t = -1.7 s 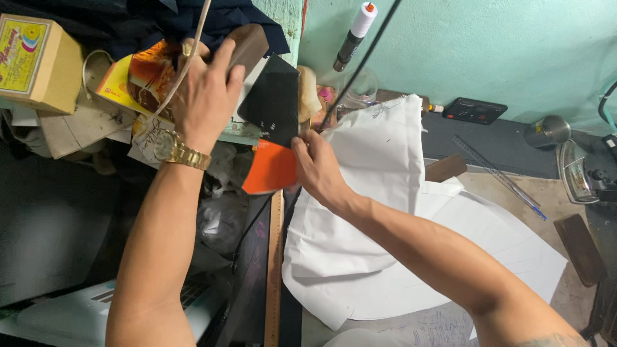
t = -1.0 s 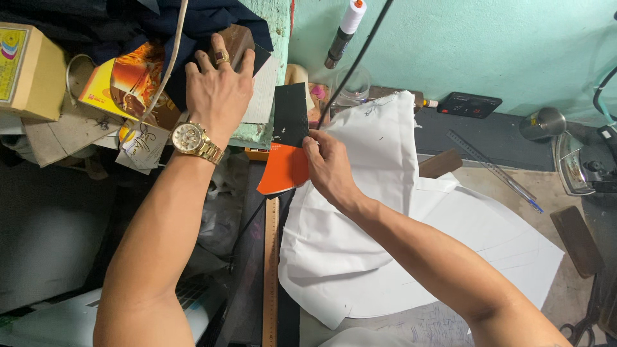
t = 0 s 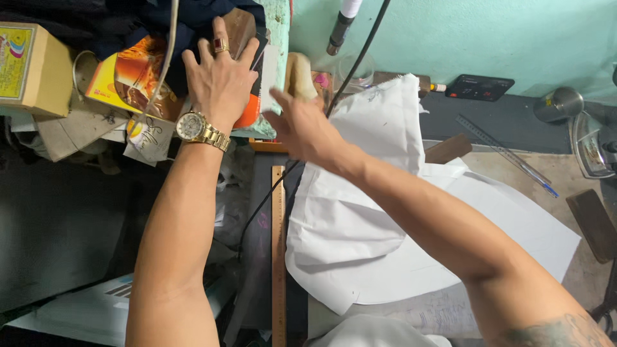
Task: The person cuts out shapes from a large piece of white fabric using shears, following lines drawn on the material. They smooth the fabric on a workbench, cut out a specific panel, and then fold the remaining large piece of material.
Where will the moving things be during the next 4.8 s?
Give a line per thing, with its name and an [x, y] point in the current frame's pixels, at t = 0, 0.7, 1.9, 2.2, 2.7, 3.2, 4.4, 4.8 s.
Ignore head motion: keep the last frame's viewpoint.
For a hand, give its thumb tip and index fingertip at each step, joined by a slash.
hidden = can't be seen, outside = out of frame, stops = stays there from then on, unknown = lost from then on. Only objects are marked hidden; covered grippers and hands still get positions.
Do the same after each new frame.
large white marked fabric: [400, 217] [432, 214] [376, 225] stops
large dark tailor's shears: [607, 301] [607, 301] outside [556, 323] [549, 332] [556, 322] [554, 291] [551, 292]
left hand: [256, 71]/[253, 39] [387, 251]/[393, 245] [481, 237]/[478, 220] [482, 237]/[480, 220] [482, 240]/[479, 223] [477, 241]/[476, 225] [535, 230]/[549, 216] [537, 230]/[553, 217]
right hand: [268, 115]/[268, 101] [521, 328]/[529, 346] outside [547, 339]/outside outside outside [546, 312]/[533, 321] [542, 316]/[535, 324]

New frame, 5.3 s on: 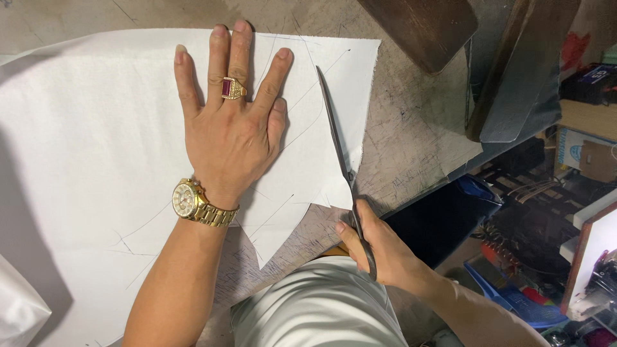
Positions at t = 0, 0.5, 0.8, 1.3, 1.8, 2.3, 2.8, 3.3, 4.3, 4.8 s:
large dark tailor's shears: [348, 177] [350, 177] [352, 177] [353, 173] [355, 172] [354, 167] [355, 166] [353, 161] [351, 154] [351, 152]
right hand: [339, 226]/[352, 229] [341, 226]/[351, 230] [343, 226]/[350, 227] [349, 222]/[359, 226] [353, 222]/[353, 218] [350, 220]/[352, 206] [351, 217]/[349, 210] [348, 212]/[348, 199] [347, 207]/[350, 197] [344, 204]/[348, 198]

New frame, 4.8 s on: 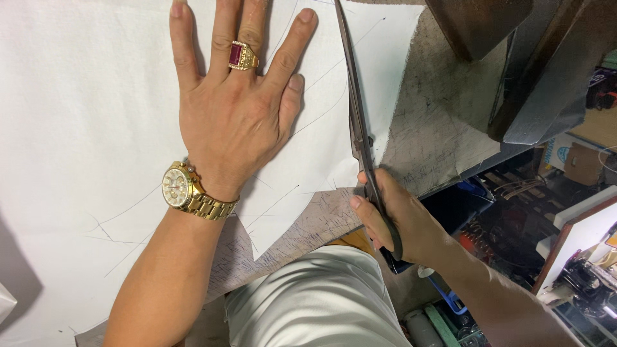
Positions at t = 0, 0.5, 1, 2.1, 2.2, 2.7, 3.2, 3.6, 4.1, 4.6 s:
large white marked fabric: [114, 149] [114, 149] [114, 149] [114, 149] [114, 149] [114, 149] [114, 149] [114, 149] [114, 149] [12, 231]
large dark tailor's shears: [363, 144] [363, 143] [362, 143] [384, 174] [380, 175] [342, 222] [414, 207] [360, 242] [400, 176] [399, 186]
small white fabric offcut: [381, 66] [381, 66] [381, 66] [281, 265] [256, 263] [198, 283] [190, 245] hidden hidden hidden
green plastic waste bin: hidden hidden hidden [182, 280] [182, 280] [182, 280] [192, 256] [186, 243] [175, 279] [175, 279]
left hand: [295, 66]/[313, 11] [295, 67]/[312, 12] [296, 68]/[314, 8] [283, 277]/[289, 262] [258, 277]/[255, 261] [195, 295]/[190, 282] [207, 241]/[203, 244] [183, 218]/[190, 222] [202, 278]/[204, 267] [146, 260]/[103, 237]
right hand: [353, 200]/[355, 193] [354, 200]/[357, 195] [353, 202]/[355, 195] [389, 223]/[387, 207] [387, 224]/[389, 210] [335, 235]/[340, 241] [395, 180]/[405, 199] [342, 236]/[351, 241] [380, 220]/[383, 203] [403, 231]/[401, 209]

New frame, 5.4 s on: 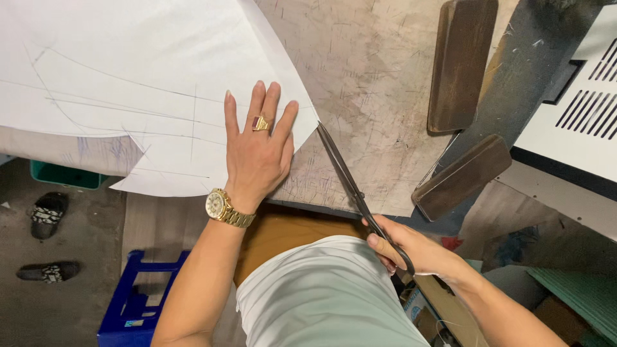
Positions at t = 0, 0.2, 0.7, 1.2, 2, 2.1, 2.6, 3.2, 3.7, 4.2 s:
large white marked fabric: [135, 72] [176, 105] stops
large dark tailor's shears: [359, 197] [353, 191] [354, 188] [352, 190] [354, 189] [354, 189] [354, 190] [353, 188] [362, 190] [348, 167]
left hand: [288, 129]/[296, 103] [290, 115]/[305, 83] [291, 114]/[305, 83] [291, 107]/[304, 80] [291, 106]/[306, 81] [292, 107]/[306, 81] [291, 112]/[305, 80] [290, 107]/[304, 78] [287, 110]/[296, 74] [286, 112]/[294, 74]
right hand: [367, 240]/[364, 239] [358, 232]/[354, 227] [351, 227]/[355, 224] [351, 228]/[357, 226] [352, 228]/[362, 228] [352, 228]/[363, 229] [351, 229]/[363, 229] [350, 228]/[360, 230] [365, 231]/[366, 229] [350, 209]/[348, 208]

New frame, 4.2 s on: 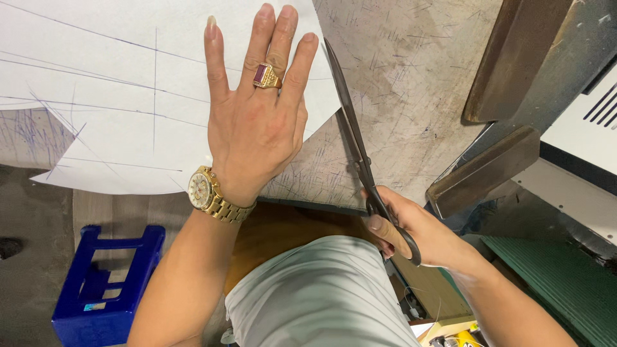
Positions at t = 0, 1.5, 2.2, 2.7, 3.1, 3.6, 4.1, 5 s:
large white marked fabric: [116, 63] [116, 63] [116, 63] outside outside [142, 131] stops
large dark tailor's shears: [364, 164] [395, 155] [470, 117] [449, 73] [426, 22] outside [364, 185] [343, 174]
left hand: [295, 90]/[313, 34] [295, 72]/[305, 22] outside outside outside [155, 90]/[152, 49] [168, 175]/[148, 159] [185, 158]/[155, 138]
right hand: [368, 220]/[360, 212] [394, 207]/[392, 213] [427, 184]/[440, 155] unknown

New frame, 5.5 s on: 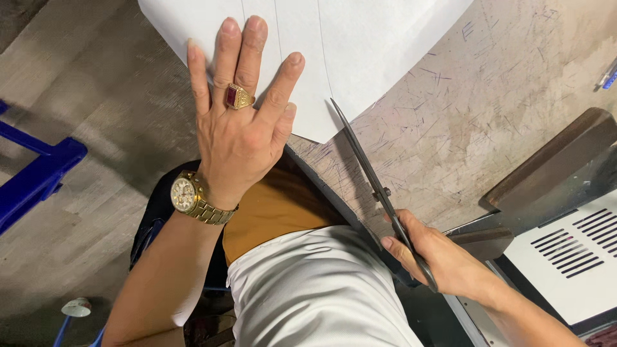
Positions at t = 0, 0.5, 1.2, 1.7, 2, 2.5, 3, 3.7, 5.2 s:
large dark tailor's shears: [382, 194] [381, 196] [379, 197] [377, 201] [375, 203] [374, 199] [366, 188] [366, 189] [356, 181]
left hand: [288, 91]/[301, 56] [289, 91]/[301, 58] [293, 93]/[302, 57] [288, 88]/[300, 57] [293, 92]/[301, 57] [290, 103]/[291, 50] [288, 83]/[286, 31] [285, 79]/[285, 32] [291, 39]/outside
right hand: [385, 241]/[384, 228] [388, 244]/[385, 232] [383, 247]/[382, 235] [378, 250]/[377, 244] [376, 250]/[376, 246] [373, 249]/[372, 241] [362, 238]/[361, 227] [359, 238]/[358, 229] [345, 231]/[346, 223]

